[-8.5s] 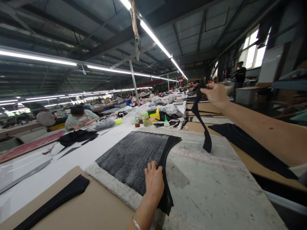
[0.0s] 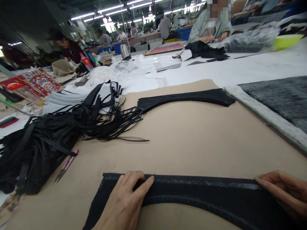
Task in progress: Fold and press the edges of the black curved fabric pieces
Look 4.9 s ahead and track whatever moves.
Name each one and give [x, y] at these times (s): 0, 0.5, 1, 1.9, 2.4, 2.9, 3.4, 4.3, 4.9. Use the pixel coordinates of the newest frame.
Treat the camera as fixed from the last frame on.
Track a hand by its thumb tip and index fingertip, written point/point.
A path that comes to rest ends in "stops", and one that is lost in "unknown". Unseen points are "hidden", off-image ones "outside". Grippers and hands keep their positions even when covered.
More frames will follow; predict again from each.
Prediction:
black curved fabric piece: [185, 190] [187, 189] [195, 191] [205, 195] [183, 193] [174, 193] [173, 191] [168, 190] [165, 193]
left hand: [139, 189]/[153, 177] [141, 191]/[157, 178] [153, 187]/[166, 177] [198, 197]/[206, 183] [200, 197]/[209, 183] [203, 202]/[204, 184] [144, 192]/[149, 179] [102, 190]/[109, 180] [103, 176]/[110, 174]

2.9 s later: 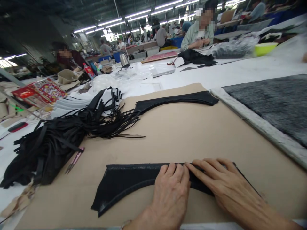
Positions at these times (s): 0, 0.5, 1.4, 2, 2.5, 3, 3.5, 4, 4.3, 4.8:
black curved fabric piece: [166, 175] [164, 174] [161, 174] [157, 174] [159, 171] stops
left hand: [188, 180]/[189, 167] [141, 175]/[145, 165] [107, 176]/[112, 169] [108, 166]/[113, 164] [107, 166]/[114, 164] [109, 164]/[113, 169] [110, 170]/[114, 169] [99, 170]/[108, 166] [110, 175]/[121, 167] [112, 176]/[125, 166]
right hand: [216, 177]/[190, 166] [215, 178]/[188, 167] [217, 178]/[191, 166] [150, 168]/[145, 161] [128, 165]/[126, 166] [131, 164]/[126, 169] [130, 169]/[128, 174] [129, 172]/[127, 174] [128, 172]/[126, 172] [139, 168]/[140, 171]

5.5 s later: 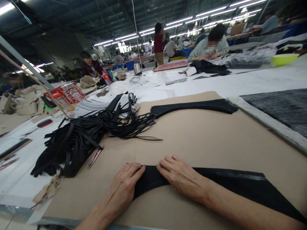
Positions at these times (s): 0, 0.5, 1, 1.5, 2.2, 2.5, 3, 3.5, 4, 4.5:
black curved fabric piece: [185, 176] [183, 177] [184, 175] [182, 176] [188, 177] [187, 176] [186, 176] [189, 176] [190, 176] [197, 179]
left hand: [134, 175]/[147, 167] [129, 172]/[140, 165] [147, 176]/[158, 162] [147, 179]/[162, 167] [162, 176]/[174, 167] [147, 175]/[159, 168] [167, 179]/[177, 166] [166, 180]/[180, 168] [165, 178]/[181, 170] [185, 177]/[197, 167]
right hand: [164, 174]/[161, 174] [163, 173]/[161, 172] [166, 171]/[162, 168] [179, 171]/[181, 175] [181, 175]/[179, 174] [181, 176]/[182, 177] [183, 174]/[183, 175] [200, 173]/[203, 176] [203, 176]/[203, 177] [207, 174]/[206, 175]

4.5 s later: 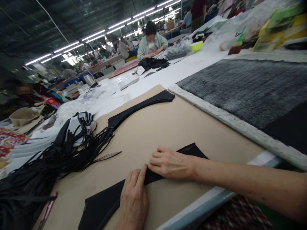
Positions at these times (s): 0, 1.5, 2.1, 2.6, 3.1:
black curved fabric piece: [148, 177] [160, 171] [158, 173] [159, 170] [164, 167]
left hand: [139, 181]/[147, 166] [146, 177]/[159, 162] [161, 170]/[169, 157] [161, 169]/[172, 155] [162, 169]/[175, 153]
right hand: [153, 169]/[155, 168] [174, 161]/[171, 160] [176, 159]/[173, 160] [185, 153]/[182, 154] [190, 153]/[183, 152]

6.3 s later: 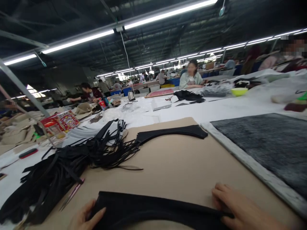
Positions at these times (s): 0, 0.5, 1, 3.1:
black curved fabric piece: [156, 209] [176, 127] [172, 126] [233, 146]
left hand: [108, 205]/[104, 206] [139, 138]/[136, 137] [143, 133]/[141, 133] unknown
right hand: [227, 219]/[220, 213] [206, 134]/[204, 129] [194, 124]/[195, 122] unknown

